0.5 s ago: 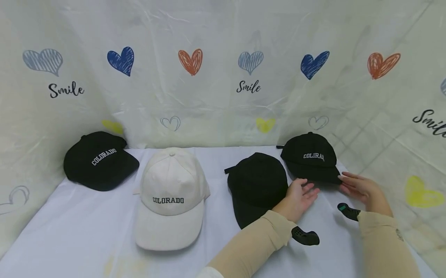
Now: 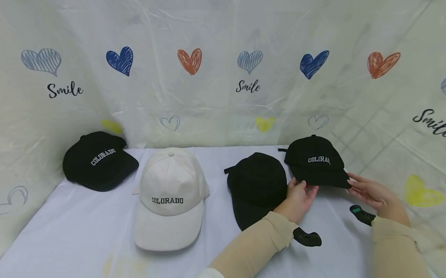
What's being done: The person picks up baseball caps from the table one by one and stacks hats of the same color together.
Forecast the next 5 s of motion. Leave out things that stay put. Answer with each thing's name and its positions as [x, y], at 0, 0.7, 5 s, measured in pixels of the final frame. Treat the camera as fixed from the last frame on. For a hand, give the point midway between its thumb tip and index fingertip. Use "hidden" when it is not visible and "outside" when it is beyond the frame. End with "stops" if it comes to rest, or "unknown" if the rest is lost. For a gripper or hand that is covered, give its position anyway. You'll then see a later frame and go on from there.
black cap with partial white COLORADO lettering: [316, 161] [324, 160] [263, 166]
left hand: [308, 180] [311, 178] [245, 185]
right hand: [356, 179] [362, 178] [301, 179]

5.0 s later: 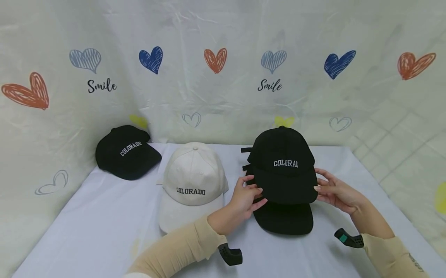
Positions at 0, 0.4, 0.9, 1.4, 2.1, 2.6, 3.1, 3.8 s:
black cap with partial white COLORADO lettering: [283, 164] [282, 169] [281, 171] [281, 173] [282, 175] [283, 181] [284, 186] [283, 186]
left hand: [264, 182] [263, 186] [262, 190] [259, 188] [260, 188] [261, 193] [262, 197] [261, 192]
right hand: [321, 179] [319, 183] [319, 178] [318, 179] [319, 181] [320, 185] [319, 190] [317, 185]

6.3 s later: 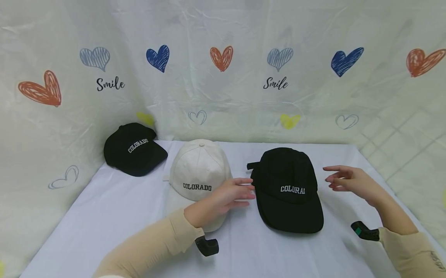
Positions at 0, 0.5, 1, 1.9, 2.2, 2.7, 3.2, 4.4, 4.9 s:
left hand: [258, 188] [236, 191] [200, 174] [150, 145] [140, 149] [128, 155] [127, 162] [120, 169] [126, 173]
right hand: [333, 176] [332, 164] [299, 155] [210, 138] [176, 136] [150, 134] [152, 138] [161, 156] [164, 160]

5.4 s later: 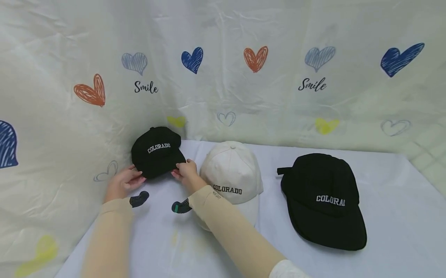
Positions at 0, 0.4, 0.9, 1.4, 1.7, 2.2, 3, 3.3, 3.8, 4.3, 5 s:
black cap with full white COLORADO lettering: [157, 152] [156, 153] [154, 151] [149, 144] [151, 139] [157, 132] [180, 119] [191, 118] [209, 116] [226, 118] [255, 121]
left hand: [142, 171] [139, 172] [136, 169] [130, 159] [134, 153] [138, 148] [159, 133] [169, 131] [185, 129] [201, 130] [227, 130]
right hand: [188, 162] [184, 163] [182, 161] [177, 157] [180, 152] [188, 145] [213, 132] [226, 132] [244, 130] [262, 134] [293, 137]

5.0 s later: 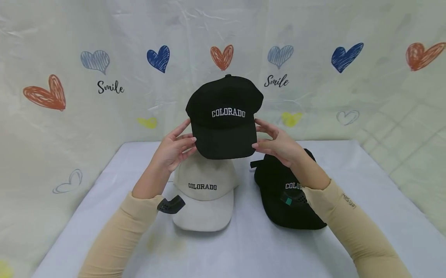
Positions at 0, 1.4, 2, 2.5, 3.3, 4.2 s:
black cap with full white COLORADO lettering: [224, 117] [276, 128] [286, 139] [292, 147] [293, 161] [295, 172]
left hand: [198, 128] [247, 138] [261, 149] [268, 157] [272, 171] [273, 182]
right hand: [260, 131] [312, 138] [324, 145] [328, 153] [330, 167] [330, 175]

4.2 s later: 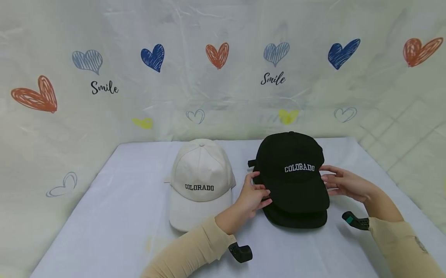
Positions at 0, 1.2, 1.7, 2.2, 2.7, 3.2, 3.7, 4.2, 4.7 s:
black cap with full white COLORADO lettering: [293, 171] [291, 176] stops
left hand: [271, 182] [268, 181] [268, 183] [268, 185] [268, 185] [268, 187] [264, 186] [248, 174] [198, 152]
right hand: [329, 174] [327, 178] [327, 181] [326, 182] [327, 181] [330, 179] [339, 173] [348, 163] [355, 154]

